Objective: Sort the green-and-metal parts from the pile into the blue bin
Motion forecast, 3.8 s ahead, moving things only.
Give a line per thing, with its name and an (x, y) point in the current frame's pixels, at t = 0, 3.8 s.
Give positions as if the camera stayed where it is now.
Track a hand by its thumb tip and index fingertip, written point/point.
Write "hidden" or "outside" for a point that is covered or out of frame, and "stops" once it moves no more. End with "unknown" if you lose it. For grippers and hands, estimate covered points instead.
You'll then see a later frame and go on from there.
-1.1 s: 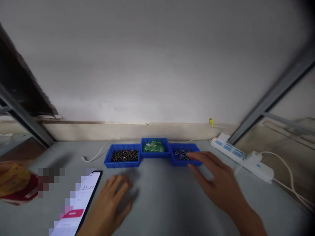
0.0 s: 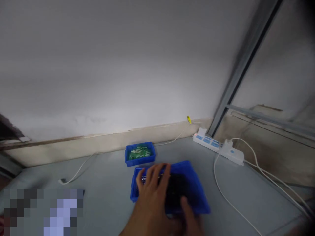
blue plastic bin: (181, 187) (102, 169)
blue plastic bin: (140, 184) (149, 187)
heap of metal rivets: (176, 189) (147, 188)
left hand: (170, 213)/(166, 164) (138, 225)/(142, 201)
right hand: (176, 209)/(180, 187) (148, 215)/(145, 172)

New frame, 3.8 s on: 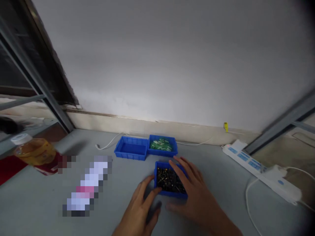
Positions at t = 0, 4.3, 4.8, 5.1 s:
blue plastic bin: (170, 180) (171, 188) (165, 186) (156, 188)
heap of metal rivets: (169, 180) (159, 192) (152, 196) (153, 200)
left hand: (154, 208)/(162, 189) (163, 214)/(160, 170) (157, 207)/(161, 172) (160, 211)/(162, 185)
right hand: (168, 205)/(171, 165) (161, 211)/(184, 171) (159, 202)/(173, 167) (157, 206)/(160, 167)

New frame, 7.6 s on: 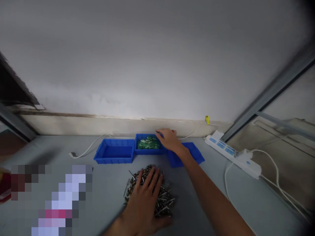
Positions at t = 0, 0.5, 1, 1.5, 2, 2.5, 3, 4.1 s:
blue plastic bin: (149, 144) (149, 144) (151, 147) (150, 153) (146, 153) (149, 152) (152, 146) (153, 146)
heap of metal rivets: (150, 193) (155, 188) (156, 189) (156, 202) stops
bunch of green parts bags: (148, 144) (147, 144) (150, 148) (149, 155) (147, 167) (160, 176) (159, 177) (157, 181)
left hand: (174, 225)/(166, 177) (163, 199)/(159, 169) (157, 186)/(153, 167) (152, 180)/(150, 175) (153, 185)/(159, 180) (155, 186)/(160, 177) (155, 185)/(159, 178) (147, 174)/(141, 166)
right hand: (157, 133)/(155, 133) (151, 133)/(151, 138) (152, 137)/(153, 138) (157, 149)/(155, 145) (158, 161)/(148, 149) (158, 160)/(149, 146) (158, 148)/(152, 137) (153, 138)/(148, 136)

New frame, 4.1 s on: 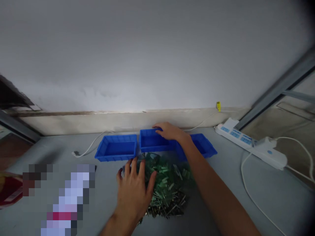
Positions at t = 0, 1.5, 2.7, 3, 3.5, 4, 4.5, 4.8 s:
small green parts bag: hidden hidden hidden hidden hidden (160, 165) (161, 165) (153, 159)
left hand: (152, 171)/(146, 162) (148, 167)/(144, 158) (146, 165)/(142, 158) (145, 165)/(142, 158) (147, 170)/(151, 166) (151, 174)/(156, 171) (155, 173)/(156, 162) (147, 166)/(148, 159)
right hand: (156, 131)/(151, 129) (177, 135)/(163, 126) (176, 135)/(163, 128) (177, 133)/(164, 126) (172, 164)/(158, 164) (169, 164)/(159, 162) (167, 160)/(164, 160) (168, 169)/(159, 164)

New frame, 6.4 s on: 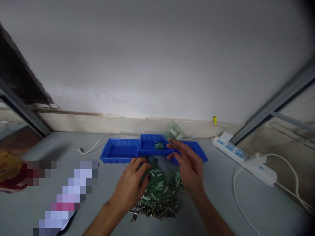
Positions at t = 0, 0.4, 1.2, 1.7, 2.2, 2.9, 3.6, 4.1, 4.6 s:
small green parts bag: (174, 132) (147, 145) stops
small green parts bag: hidden hidden (153, 168) (153, 165) (156, 152) (159, 145) (159, 145) (159, 145) hidden
small green parts bag: hidden hidden hidden hidden hidden (149, 169) (153, 168) (154, 160) (164, 142)
left hand: (146, 173)/(153, 170) (144, 180)/(153, 174) (146, 174)/(152, 168) (146, 161)/(149, 158) (144, 163)/(145, 160) (143, 177)/(147, 174) (150, 166)/(149, 172) (146, 165)/(150, 165) (144, 181)/(152, 179)
right hand: (175, 152)/(174, 141) (159, 168)/(155, 166) (159, 165)/(153, 164) (161, 160)/(156, 160) (167, 158)/(164, 149) (157, 174)/(153, 164) (158, 166)/(157, 167) (163, 164)/(157, 161) (164, 160)/(162, 147)

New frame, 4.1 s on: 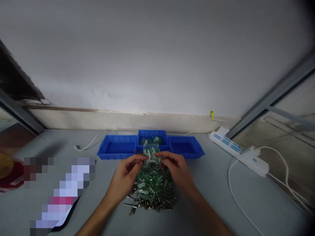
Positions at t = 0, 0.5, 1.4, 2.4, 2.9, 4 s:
small green parts bag: (152, 155) (161, 137) (153, 141) hidden hidden hidden
small green parts bag: hidden hidden (148, 160) (160, 138) (154, 140) (154, 140)
small green parts bag: hidden hidden hidden hidden (146, 174) (146, 164)
left hand: (144, 160)/(148, 160) (142, 176)/(150, 174) (146, 162)/(143, 156) (137, 169)/(140, 165) (137, 168)/(140, 163) (144, 159)/(144, 164)
right hand: (161, 159)/(154, 156) (162, 155)/(160, 142) (156, 159)/(154, 157) (163, 154)/(162, 142) (152, 167)/(148, 166) (154, 161)/(150, 162)

